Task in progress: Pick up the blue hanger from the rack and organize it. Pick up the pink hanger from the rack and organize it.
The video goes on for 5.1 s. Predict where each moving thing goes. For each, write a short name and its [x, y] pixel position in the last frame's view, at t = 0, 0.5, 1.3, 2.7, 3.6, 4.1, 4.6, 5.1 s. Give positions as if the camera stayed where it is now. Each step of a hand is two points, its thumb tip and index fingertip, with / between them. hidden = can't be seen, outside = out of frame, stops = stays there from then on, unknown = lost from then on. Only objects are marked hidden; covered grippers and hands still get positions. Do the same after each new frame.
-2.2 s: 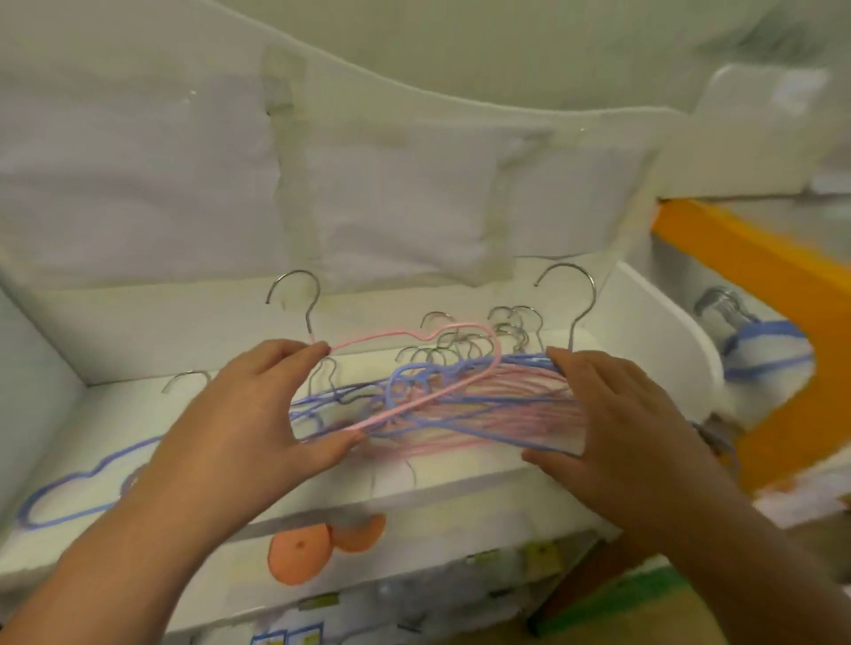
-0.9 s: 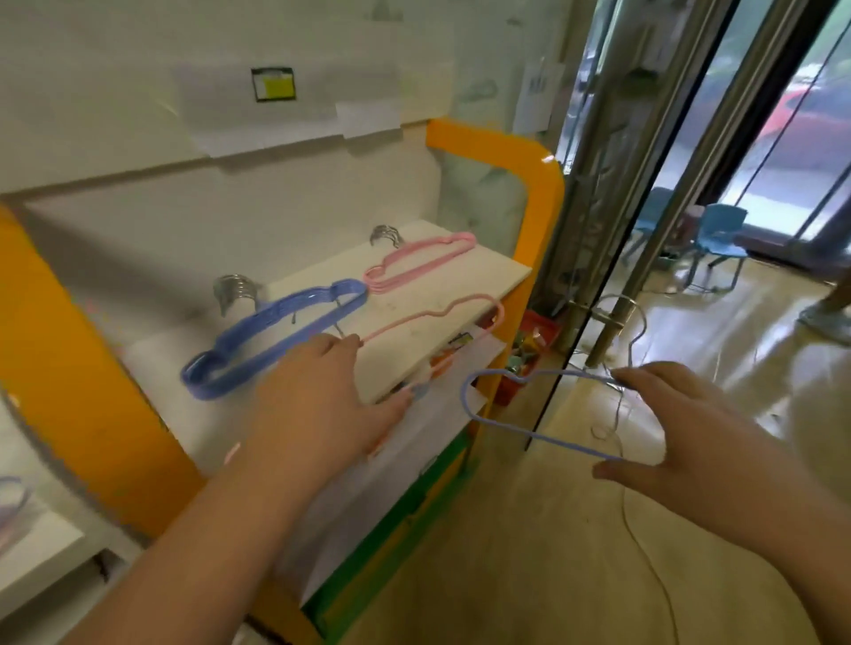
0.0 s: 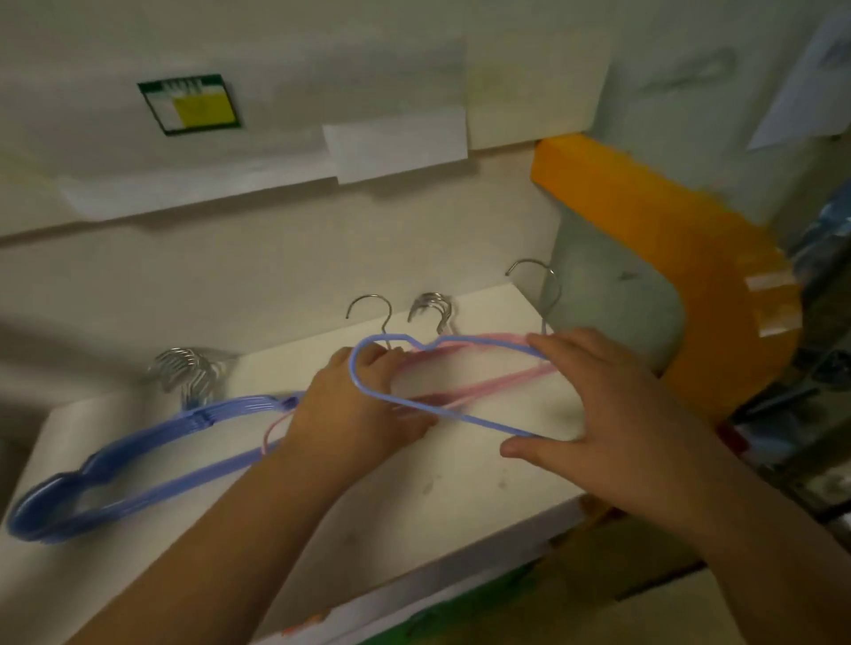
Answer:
pink plastic hanger: [403, 388] [454, 369] [465, 371] stops
blue plastic hanger: [545, 392] [533, 368] [371, 369] [193, 452] stops
left hand: [428, 413]/[409, 384] [488, 382]/[468, 337] [158, 451]/[135, 413] [80, 531]/[60, 460] unknown
right hand: [498, 454]/[514, 337] [508, 421]/[507, 320] [321, 427]/[324, 328] [292, 461]/[286, 391] unknown

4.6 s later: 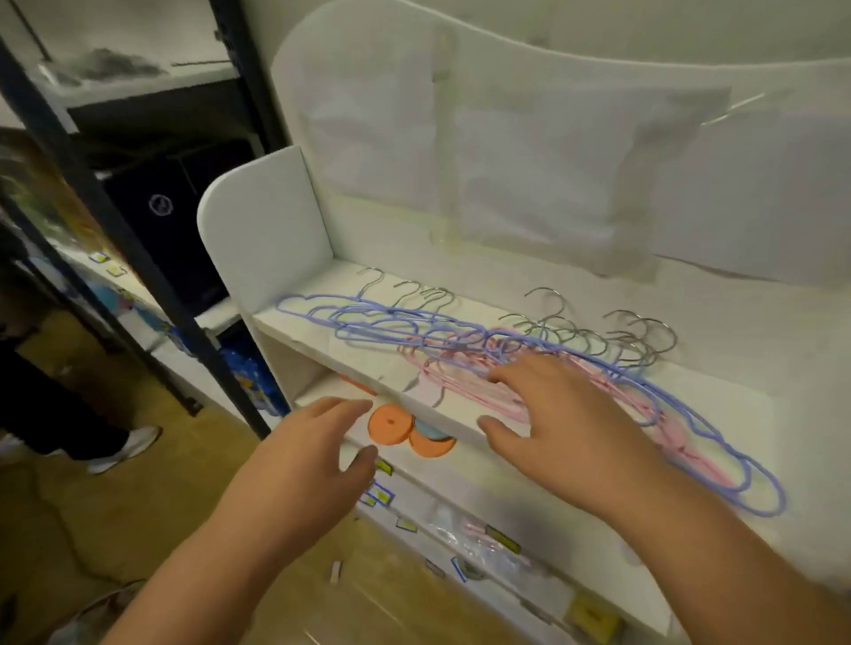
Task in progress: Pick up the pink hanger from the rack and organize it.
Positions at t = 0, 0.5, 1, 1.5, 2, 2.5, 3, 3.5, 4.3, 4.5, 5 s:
blue plastic hanger: [412, 331] [412, 331] [415, 332] [407, 296] [435, 311] [406, 325] [369, 337] [542, 529] hidden hidden outside
blue plastic hanger: [625, 412] [625, 412] [625, 412] [602, 401] [632, 411] [644, 399] [593, 471] outside hidden hidden hidden
left hand: [382, 438]/[380, 383] [387, 333]/[404, 294] [399, 336]/[429, 307] [407, 318]/[439, 282] [433, 332]/[462, 289] [420, 351]/[417, 291] [380, 383]/[389, 308] [520, 635]/[583, 491] unknown
right hand: [479, 418]/[482, 372] [459, 339]/[469, 314] [455, 336]/[471, 312] [535, 388]/[604, 348] [567, 409]/[616, 365] [569, 409]/[624, 348] [494, 488]/[576, 406] outside unknown

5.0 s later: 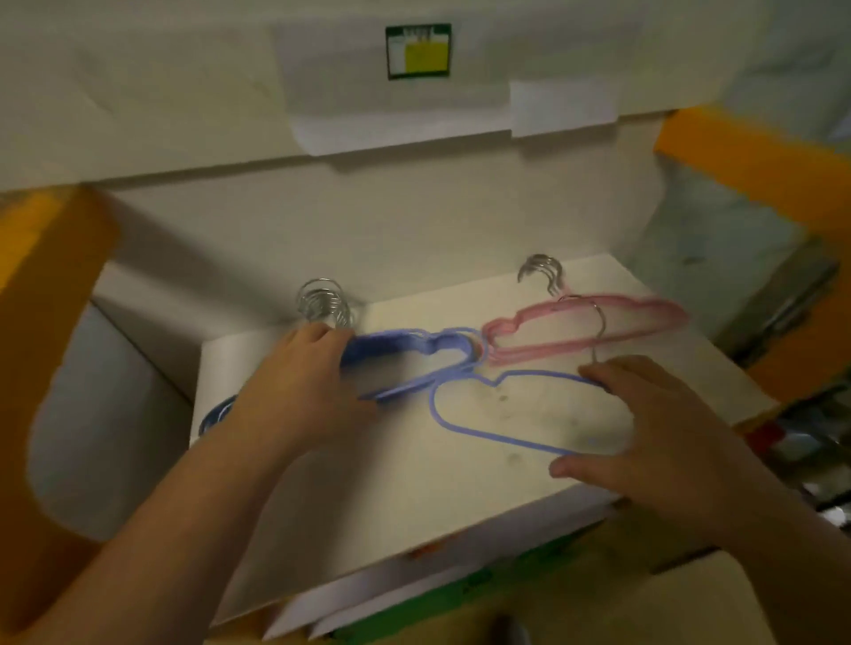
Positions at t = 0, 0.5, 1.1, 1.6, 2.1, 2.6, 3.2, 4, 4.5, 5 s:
blue plastic hanger: [598, 419] [542, 328] [538, 332] [515, 337] [379, 354] [358, 372] [359, 371] [352, 372] [352, 372] hidden
left hand: [379, 407]/[356, 350] [385, 399]/[358, 343] [374, 402]/[356, 331] [354, 409]/[348, 323] [302, 429]/[242, 341] [296, 423]/[283, 389] [304, 423]/[286, 390] outside unknown
right hand: [551, 482]/[572, 374] [524, 384]/[511, 302] [529, 400]/[509, 321] [502, 396]/[482, 312] [341, 403]/[350, 333] [410, 392]/[392, 327] [417, 387]/[414, 342] outside/[266, 598] unknown

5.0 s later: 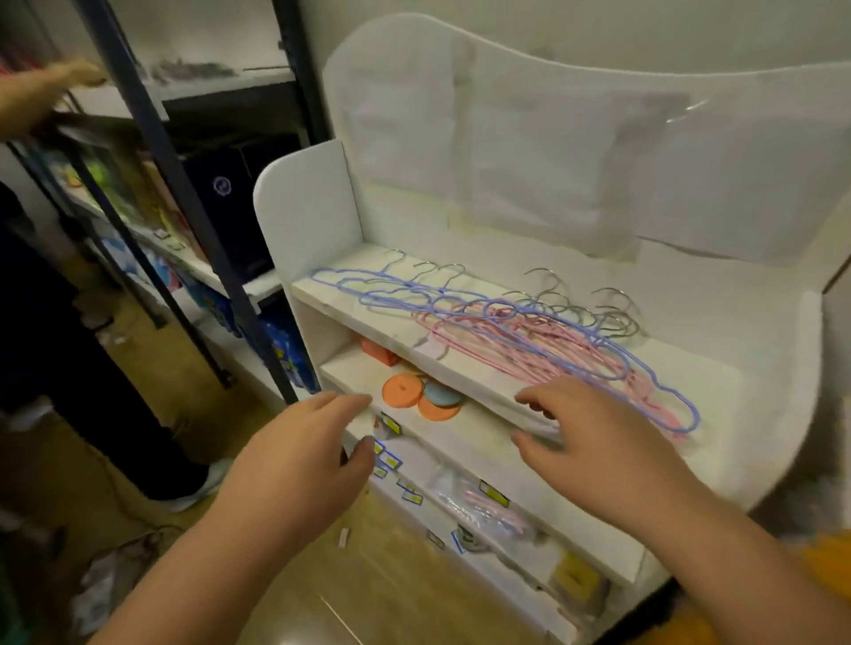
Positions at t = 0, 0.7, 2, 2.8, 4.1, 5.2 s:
blue plastic hanger: [445, 311] [445, 311] [408, 278] [396, 301] outside outside
left hand: [377, 425]/[376, 375] [407, 306]/[423, 271] [404, 295]/[422, 250] [402, 324]/[412, 264] outside outside
right hand: [509, 428]/[508, 388] [434, 281]/[445, 276] [526, 354]/[566, 318] [508, 359]/[556, 325] unknown

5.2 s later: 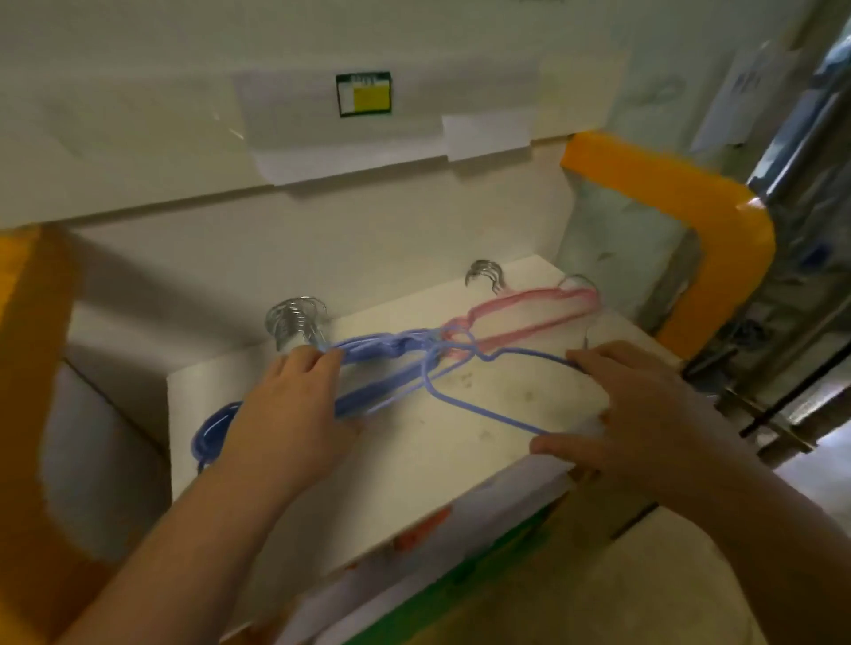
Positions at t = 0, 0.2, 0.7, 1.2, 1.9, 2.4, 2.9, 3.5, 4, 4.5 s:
blue plastic hanger: [585, 402] [528, 352] [484, 326] [445, 329] [338, 373] [322, 387] stops
left hand: [361, 420]/[344, 356] [350, 404]/[334, 339] [348, 407]/[328, 342] [320, 407]/[262, 342] [283, 429]/[230, 377] [301, 440]/[259, 404] outside unknown
right hand: [530, 451]/[559, 349] [488, 397]/[499, 316] [473, 356]/[461, 297] [429, 361]/[425, 313] [310, 408]/[320, 354] [387, 383]/[374, 346] outside/[224, 633] unknown

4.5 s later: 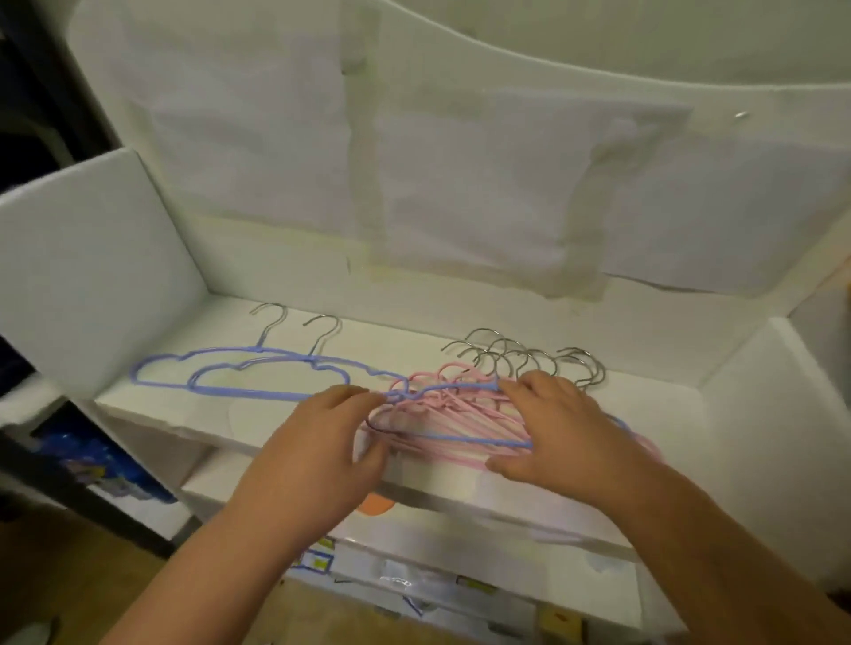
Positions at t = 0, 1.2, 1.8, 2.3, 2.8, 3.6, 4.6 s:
blue plastic hanger: [505, 415] [621, 440] [650, 444] [655, 440] [633, 492] hidden hidden
pink plastic hanger: hidden [506, 411] [506, 411] [517, 402] [394, 416] hidden outside
left hand: [385, 435]/[394, 391] [497, 437]/[500, 378] unknown
right hand: [488, 464]/[495, 384] [557, 485]/[595, 390] [588, 481]/[622, 392] [595, 486]/[634, 386] [554, 542]/[607, 421] unknown

